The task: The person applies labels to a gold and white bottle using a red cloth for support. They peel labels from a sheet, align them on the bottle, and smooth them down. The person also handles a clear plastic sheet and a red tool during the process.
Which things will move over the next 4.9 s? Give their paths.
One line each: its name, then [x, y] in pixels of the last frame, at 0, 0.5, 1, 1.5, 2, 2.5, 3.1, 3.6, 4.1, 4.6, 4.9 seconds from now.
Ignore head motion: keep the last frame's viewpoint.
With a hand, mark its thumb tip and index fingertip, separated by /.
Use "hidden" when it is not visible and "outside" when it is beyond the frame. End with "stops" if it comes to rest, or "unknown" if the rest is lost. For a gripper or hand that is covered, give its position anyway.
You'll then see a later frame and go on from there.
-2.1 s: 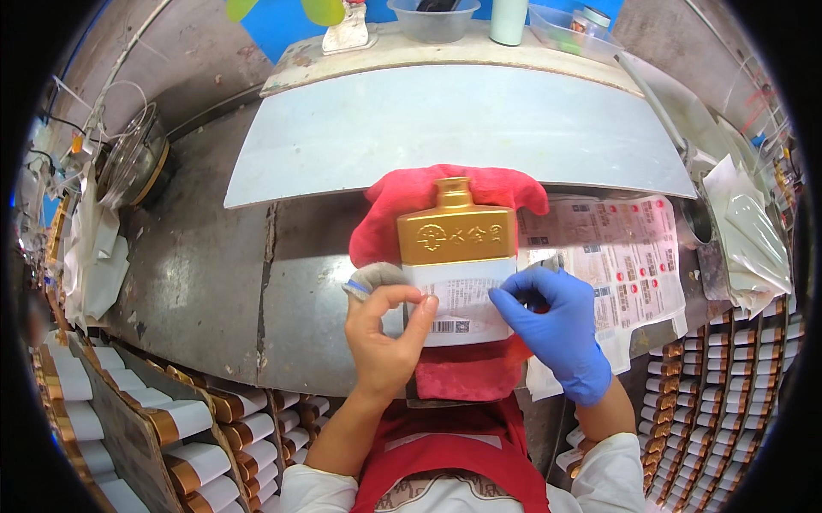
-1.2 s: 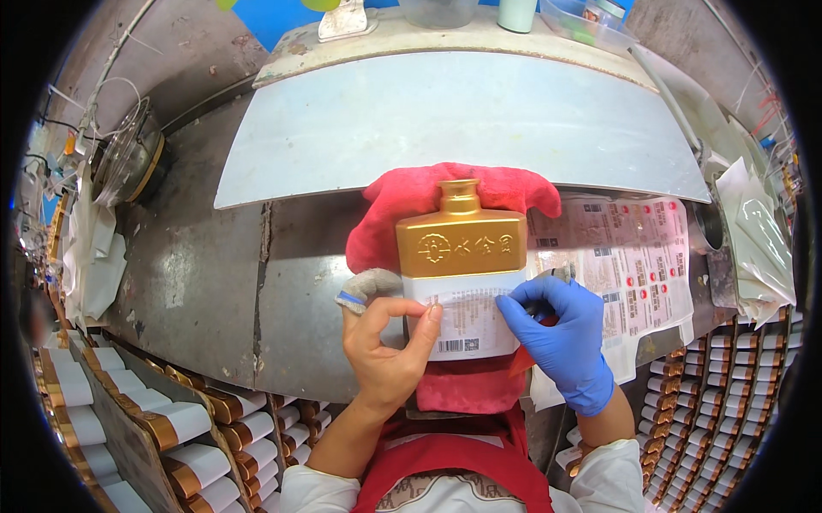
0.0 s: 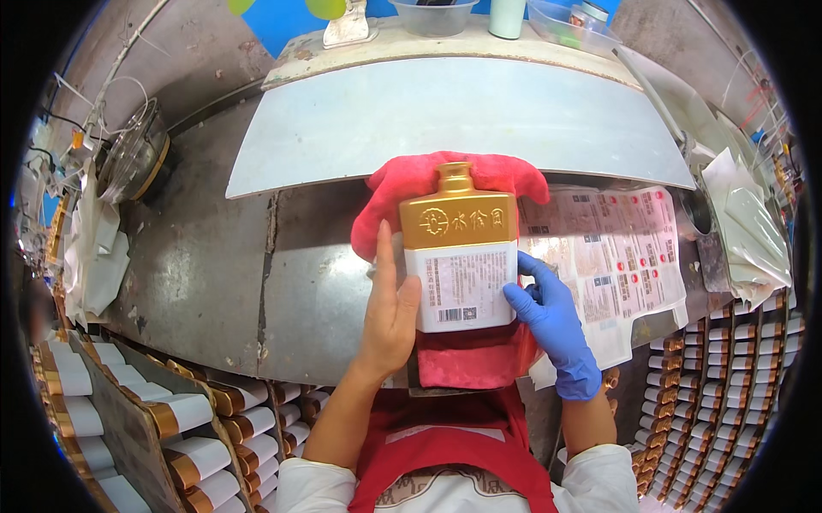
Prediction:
left hand: [424, 281]/[387, 230] [446, 304]/[432, 244] [394, 289]/[387, 241] [452, 306]/[393, 236] [433, 281]/[402, 230] [451, 277]/[409, 229] [450, 252]/[394, 203] [426, 267]/[386, 214] [453, 314]/[390, 241] [475, 276]/[399, 220] [449, 264]/[409, 222]
right hand: [498, 295]/[513, 257] [491, 299]/[504, 261] [500, 303]/[516, 257] [489, 304]/[512, 252] [475, 289]/[491, 251] [480, 278]/[495, 249] [487, 270]/[497, 252] [479, 310]/[499, 261] [503, 297]/[509, 264] [493, 295]/[513, 249] [492, 293]/[514, 248]

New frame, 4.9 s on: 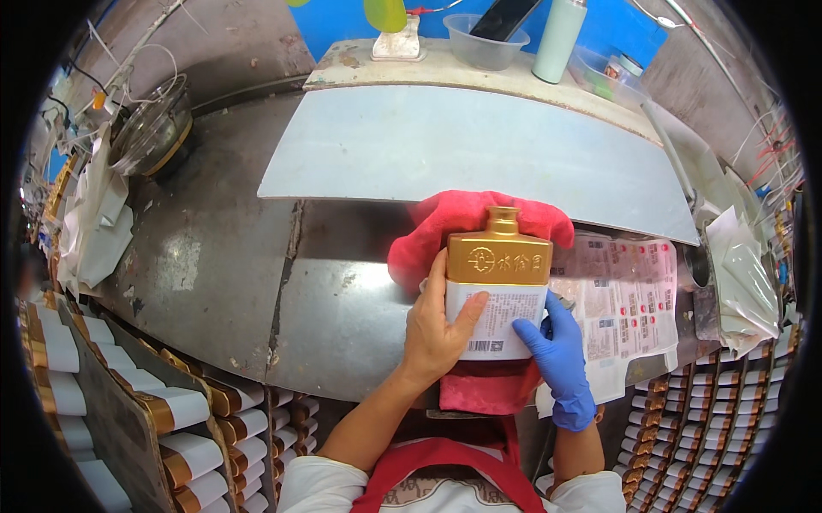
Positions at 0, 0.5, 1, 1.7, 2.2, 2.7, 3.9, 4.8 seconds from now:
left hand: [484, 297]/[448, 251] [489, 322]/[444, 255] [505, 331]/[445, 254] [500, 334]/[445, 253] [480, 296]/[446, 244] [474, 308]/[438, 247] [476, 308]/[446, 244] [433, 282]/[441, 248]
right hand: [514, 326]/[536, 286] [504, 342]/[531, 296] [511, 339]/[528, 299] [521, 304]/[531, 281] [519, 303]/[528, 277] [517, 315]/[527, 280] [517, 311]/[523, 286] [537, 302]/[539, 278]

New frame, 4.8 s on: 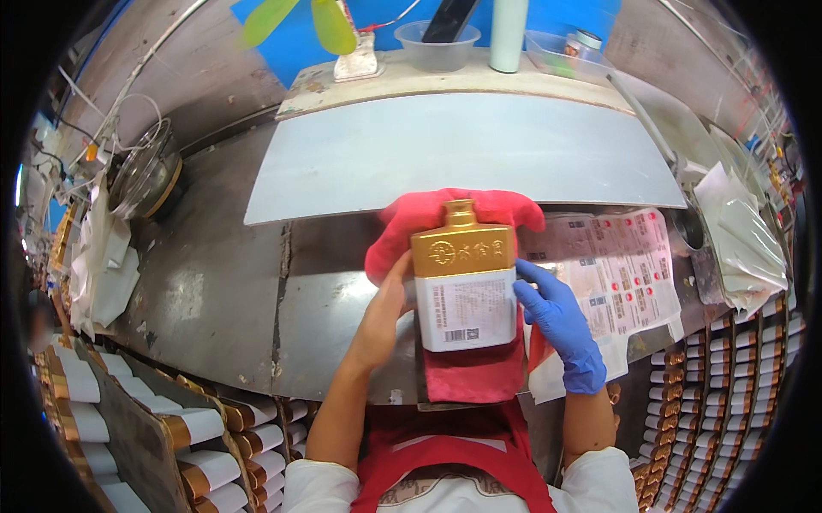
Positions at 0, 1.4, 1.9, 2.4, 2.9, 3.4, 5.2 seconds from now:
gold and white bottle: [465, 274] [463, 278] [465, 279] [467, 278] [466, 282] [466, 278] [441, 290]
red plastic scraper: [538, 346] [527, 295] [506, 354] [456, 376] [431, 250] [500, 278] [657, 342]
left hand: [400, 281]/[411, 250] [436, 298]/[414, 250] [437, 311]/[413, 256] [429, 367]/[413, 296] [446, 358]/[417, 295] [457, 344]/[415, 286] [416, 350]/[435, 317]
right hand: [510, 288]/[514, 266] [531, 293]/[544, 264] [514, 377]/[502, 375] [466, 390]/[452, 380] [447, 281]/[427, 256] [505, 310]/[501, 307] [654, 314]/[680, 304]

